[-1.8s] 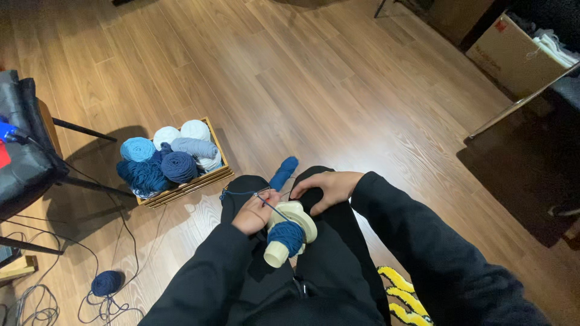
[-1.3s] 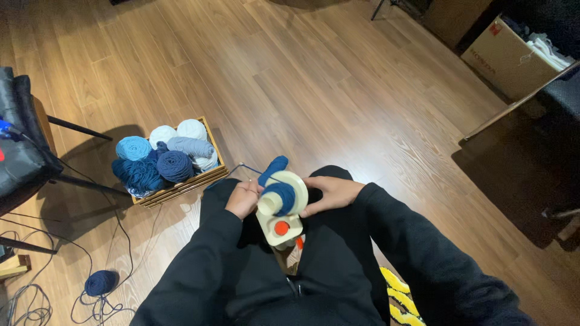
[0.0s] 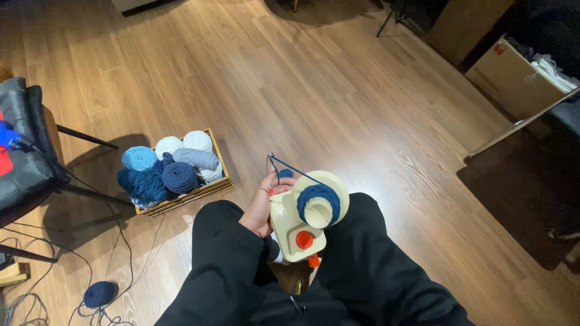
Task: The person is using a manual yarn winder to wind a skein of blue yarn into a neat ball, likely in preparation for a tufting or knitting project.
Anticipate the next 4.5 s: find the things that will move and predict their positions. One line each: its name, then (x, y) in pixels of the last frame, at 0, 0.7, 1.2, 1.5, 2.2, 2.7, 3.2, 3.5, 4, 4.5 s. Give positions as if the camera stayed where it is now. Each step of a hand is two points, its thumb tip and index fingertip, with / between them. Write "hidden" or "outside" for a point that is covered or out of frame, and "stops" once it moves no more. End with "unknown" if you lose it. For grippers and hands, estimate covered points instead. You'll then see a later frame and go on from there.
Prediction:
cream yarn winder with blue yarn: (304, 217) (272, 186) (264, 180) (253, 172) (258, 164) (261, 159) (245, 166) (262, 166) (262, 163) (266, 164)
left hand: (271, 169)/(298, 189) (225, 163)/(260, 177) (209, 167)/(251, 169) (207, 173)/(242, 168) (206, 171)/(244, 158) (206, 154)/(247, 142) (201, 158)/(243, 146) (214, 162)/(250, 154) (213, 152)/(248, 140) (218, 159)/(249, 151)
right hand: (300, 199)/(297, 190) (288, 183)/(284, 183) (299, 182)/(296, 185) (294, 175)/(290, 180) (309, 165)/(309, 165) (317, 161)/(314, 153) (299, 196)/(297, 192) (318, 166)/(317, 163) (300, 198)/(302, 193) (300, 202)/(302, 194)

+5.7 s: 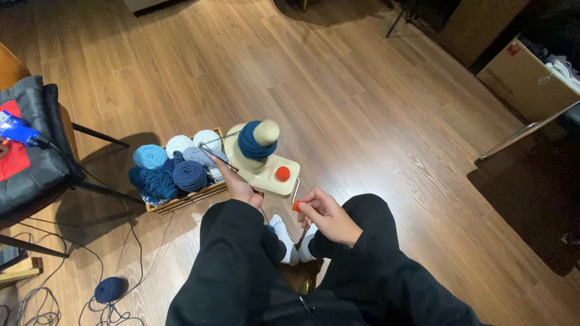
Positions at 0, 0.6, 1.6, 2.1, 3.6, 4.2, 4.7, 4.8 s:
cream yarn winder with blue yarn: (263, 163) (270, 167) (273, 156) (265, 150) (276, 158) (268, 156) (272, 163) (275, 161)
left hand: (214, 158)/(250, 146) (219, 165)/(258, 155) (222, 147)/(255, 138) (214, 134)/(256, 129) (223, 149)/(260, 147) (218, 148)/(257, 141) (227, 149)/(258, 145) (223, 149)/(254, 145)
right hand: (300, 208)/(301, 206) (321, 166)/(321, 165) (321, 156)/(323, 155) (304, 182)/(305, 181) (312, 183)/(312, 181) (302, 201)/(300, 194) (325, 166)/(326, 163) (325, 163)/(325, 159)

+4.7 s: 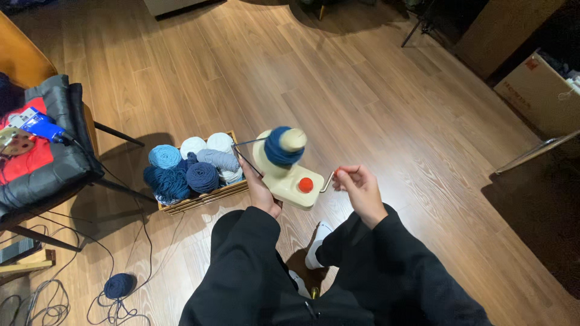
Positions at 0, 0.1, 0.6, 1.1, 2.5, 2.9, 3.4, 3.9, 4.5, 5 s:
cream yarn winder with blue yarn: (286, 171) (290, 169) (279, 164) (281, 162) (281, 168) (276, 160) (277, 164) (278, 158) (274, 161) (284, 166)
left hand: (244, 156)/(274, 152) (241, 156)/(269, 152) (233, 152)/(264, 144) (233, 153)/(261, 151) (235, 154)/(266, 152) (228, 151)/(262, 141) (233, 157)/(265, 151) (227, 148)/(263, 146) (229, 150)/(265, 145) (236, 156)/(264, 152)
right hand: (339, 176)/(340, 173) (340, 173)/(340, 169) (313, 202)/(311, 201) (313, 191)/(313, 187) (327, 176)/(328, 173) (307, 201)/(309, 199) (332, 167)/(333, 166) (305, 211)/(307, 204) (306, 207)/(309, 201) (329, 171)/(332, 165)

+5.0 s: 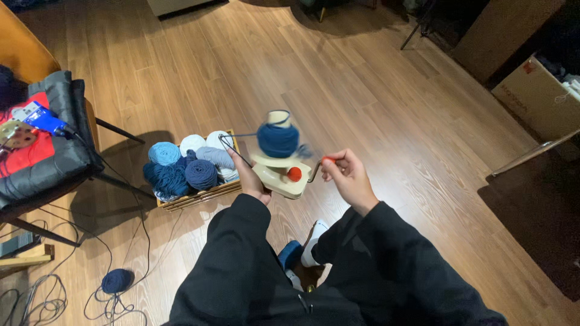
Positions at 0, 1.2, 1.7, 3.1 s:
cream yarn winder with blue yarn: (281, 161) (292, 165) (299, 171) (300, 203)
left hand: (234, 150)/(262, 147) (249, 156)/(286, 169) (258, 156)/(292, 174) (270, 174)/(274, 180)
right hand: (325, 166)/(328, 161) (321, 169)/(322, 166) (307, 177)/(306, 183) (375, 145)/(360, 121)

